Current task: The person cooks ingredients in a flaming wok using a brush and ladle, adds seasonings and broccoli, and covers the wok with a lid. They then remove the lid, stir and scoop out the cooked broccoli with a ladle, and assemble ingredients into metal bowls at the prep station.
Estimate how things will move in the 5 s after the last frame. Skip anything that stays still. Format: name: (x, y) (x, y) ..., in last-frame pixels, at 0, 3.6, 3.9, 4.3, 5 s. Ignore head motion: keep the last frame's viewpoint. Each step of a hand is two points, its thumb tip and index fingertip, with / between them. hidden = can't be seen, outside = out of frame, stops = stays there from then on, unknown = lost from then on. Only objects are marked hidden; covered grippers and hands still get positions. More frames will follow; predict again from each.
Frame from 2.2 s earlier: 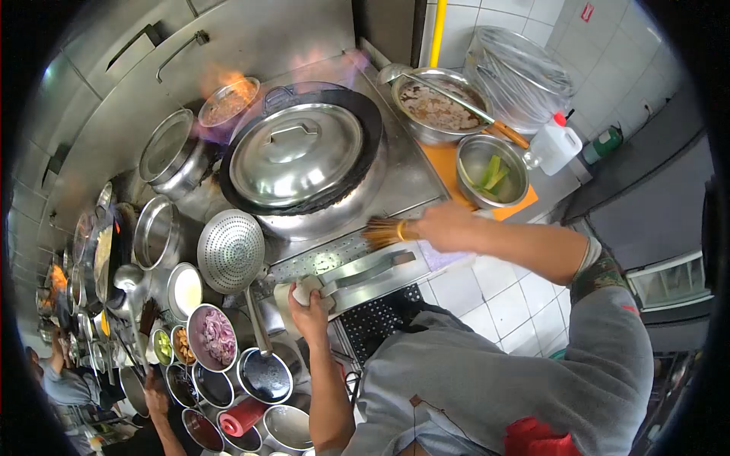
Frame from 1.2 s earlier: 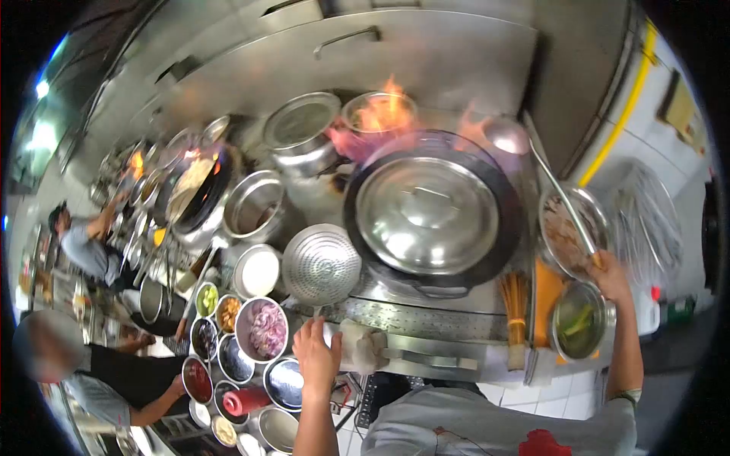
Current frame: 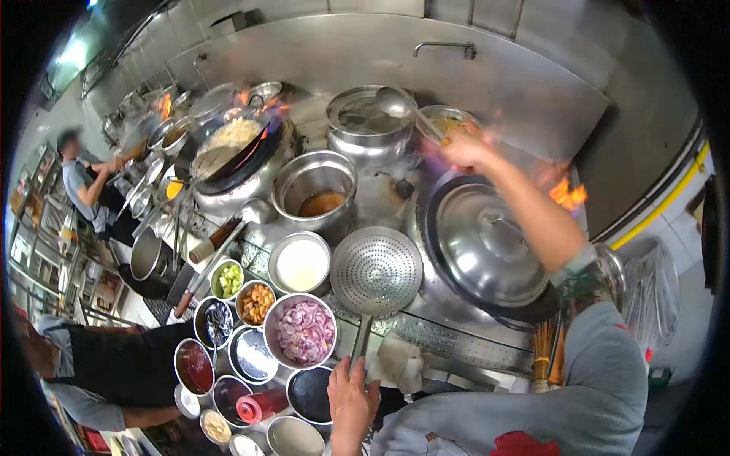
long steel ladle with wooden handle: (422, 119) (404, 121) (488, 129) (609, 222) (610, 290)
left hand: (377, 384)/(360, 361) (314, 452)/(302, 441) (330, 439)/(323, 426) (415, 417)/(404, 400) (459, 416)/(462, 401)
right hand: (443, 154)/(445, 158) (426, 116)/(435, 122) (522, 133)/(526, 139) (620, 236)/(625, 240) (615, 354)/(623, 333)

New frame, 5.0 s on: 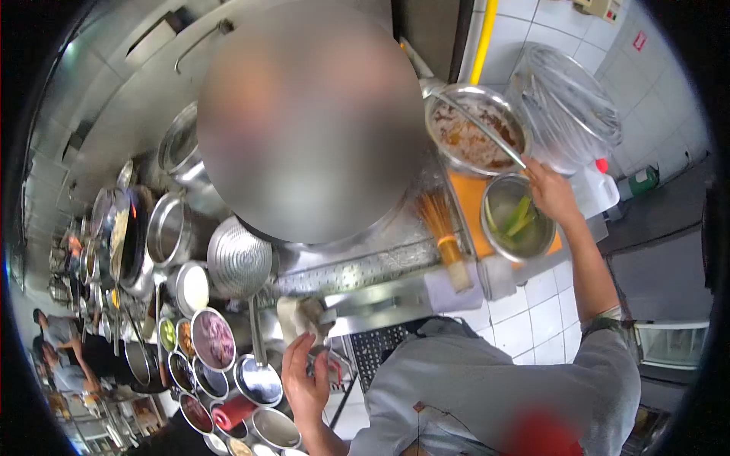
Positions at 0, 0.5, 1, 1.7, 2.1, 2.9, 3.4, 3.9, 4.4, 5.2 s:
bamboo wok brush: (445, 238) (440, 247) (379, 288) (454, 232) hidden hidden hidden hidden hidden hidden
long steel ladle with wooden handle: (479, 123) (484, 137) (484, 137) (484, 137) hidden hidden hidden hidden hidden hidden
left hand: (321, 356)/(311, 340) (334, 416)/(325, 408) (307, 324)/(287, 318) (350, 380)/(331, 371) (366, 414)/(362, 413) outside/(436, 455) unknown
right hand: (534, 189)/(527, 160) (458, 276)/(458, 248) (415, 292)/(408, 288) (476, 242)/(478, 235) (461, 236)/(458, 217) outside/(346, 452) outside outside outside outside

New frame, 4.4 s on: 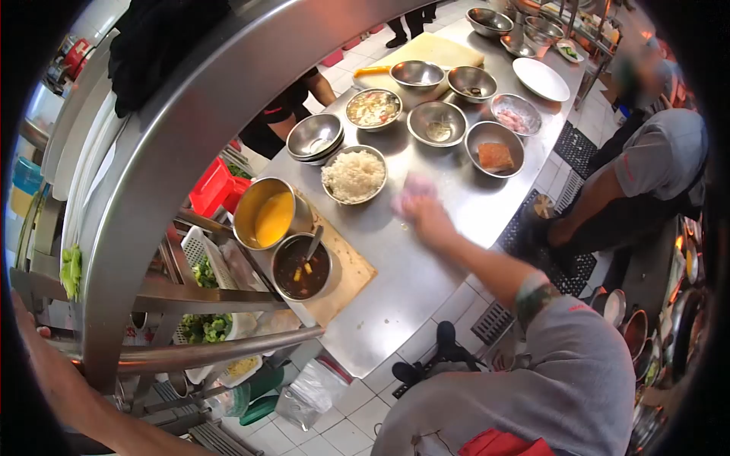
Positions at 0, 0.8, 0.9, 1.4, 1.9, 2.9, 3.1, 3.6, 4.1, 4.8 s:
pink wiping cloth: (415, 196) (368, 303) (352, 331) (474, 229) (393, 383) (476, 149) stops
steel bowl with ginger shreds: (437, 123) (437, 123) (437, 123) (437, 123) (437, 123) (439, 123) (440, 132) (427, 265) (433, 273) (480, 315)
right hand: (411, 214)/(404, 210) (376, 326)/(361, 316) (367, 350)/(348, 345) (481, 237)/(473, 224) (403, 382)/(389, 378) (445, 140)/(442, 144) (444, 152)/(441, 154) (447, 309)/(446, 308) (541, 425)/(551, 411) (609, 379)/(609, 376)

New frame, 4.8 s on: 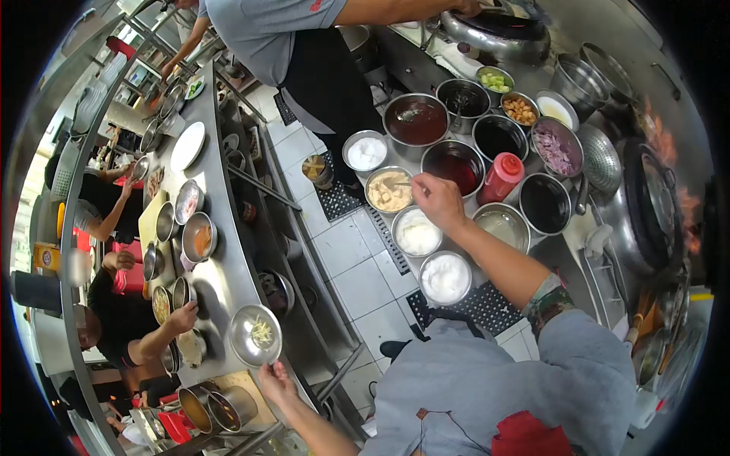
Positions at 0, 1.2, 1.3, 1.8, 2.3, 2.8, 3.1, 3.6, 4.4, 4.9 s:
steel bowl with ginger shreds: (255, 335) (358, 241) (352, 244) (344, 241) (349, 252) (353, 263) (362, 269) (367, 285) (334, 280) (319, 249)
small metal spoon: (404, 184) (398, 183) (395, 184) (404, 187) (430, 236) (434, 238) (441, 250) (464, 294) (384, 144) (385, 142)
left hand: (263, 364)/(265, 363) (342, 275)/(338, 281) (337, 279)/(333, 285) (331, 272)/(328, 277) (332, 282)/(328, 287) (334, 289)/(330, 294) (340, 292)/(335, 296) (340, 302)/(335, 305) (319, 319)/(316, 322) (307, 290)/(304, 294)
right hand: (416, 185)/(416, 182) (416, 182)/(415, 179) (414, 183)/(412, 180) (440, 176)/(436, 179) (454, 240)/(453, 240) (464, 236)/(460, 239) (478, 257)/(475, 256) (490, 301)/(487, 301) (398, 142)/(399, 141) (411, 133)/(409, 136)

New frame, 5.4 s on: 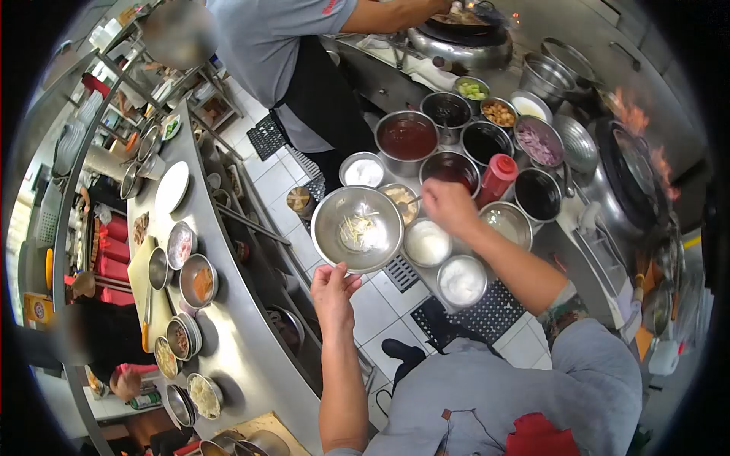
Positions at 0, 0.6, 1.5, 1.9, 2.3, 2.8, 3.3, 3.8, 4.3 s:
steel bowl with ginger shreds: (357, 229) (374, 230) (471, 109) (469, 114) (447, 116) (473, 90) (495, 85) (499, 92) (433, 126)
handful of green onion pieces: hidden hidden hidden hidden (464, 95) (488, 66) (501, 73) (261, 364) (261, 364)
left hand: (341, 264)/(335, 269) (374, 262)/(369, 268) (474, 114)/(472, 117) (472, 120)/(469, 122) (452, 120)/(450, 124) (471, 96)/(470, 98) (496, 93)/(493, 96) (500, 100)/(499, 103) (449, 128)/(446, 132)
right hand: (425, 193)/(426, 191) (507, 121)/(506, 115) (506, 87)/(500, 86) (468, 91)/(462, 86) (467, 98)/(460, 93) (488, 63)/(476, 64) (504, 67)/(493, 64) (509, 48)/(502, 49) (568, 55)/(565, 49)

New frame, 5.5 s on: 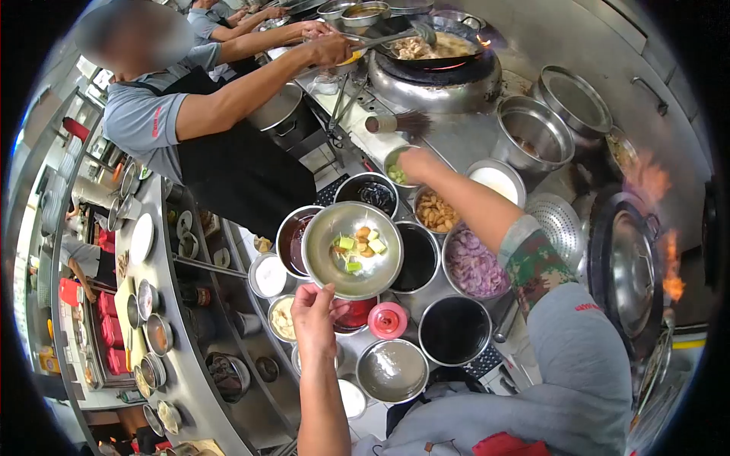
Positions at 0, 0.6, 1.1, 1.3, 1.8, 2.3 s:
steel bowl with ginger shreds: (352, 250) (317, 263) (242, 339) (214, 381) (199, 405) (196, 408)
left hand: (327, 285)/(324, 289) (300, 299)/(296, 303) (251, 376)/(251, 380) (231, 406)/(233, 411) (211, 421)/(217, 415) outside/(345, 455)
right hand: (412, 175)/(409, 170) (352, 208)/(347, 201) (363, 214)/(360, 204) (426, 212)/(417, 200) (472, 220)/(471, 209) (419, 162)/(421, 164)

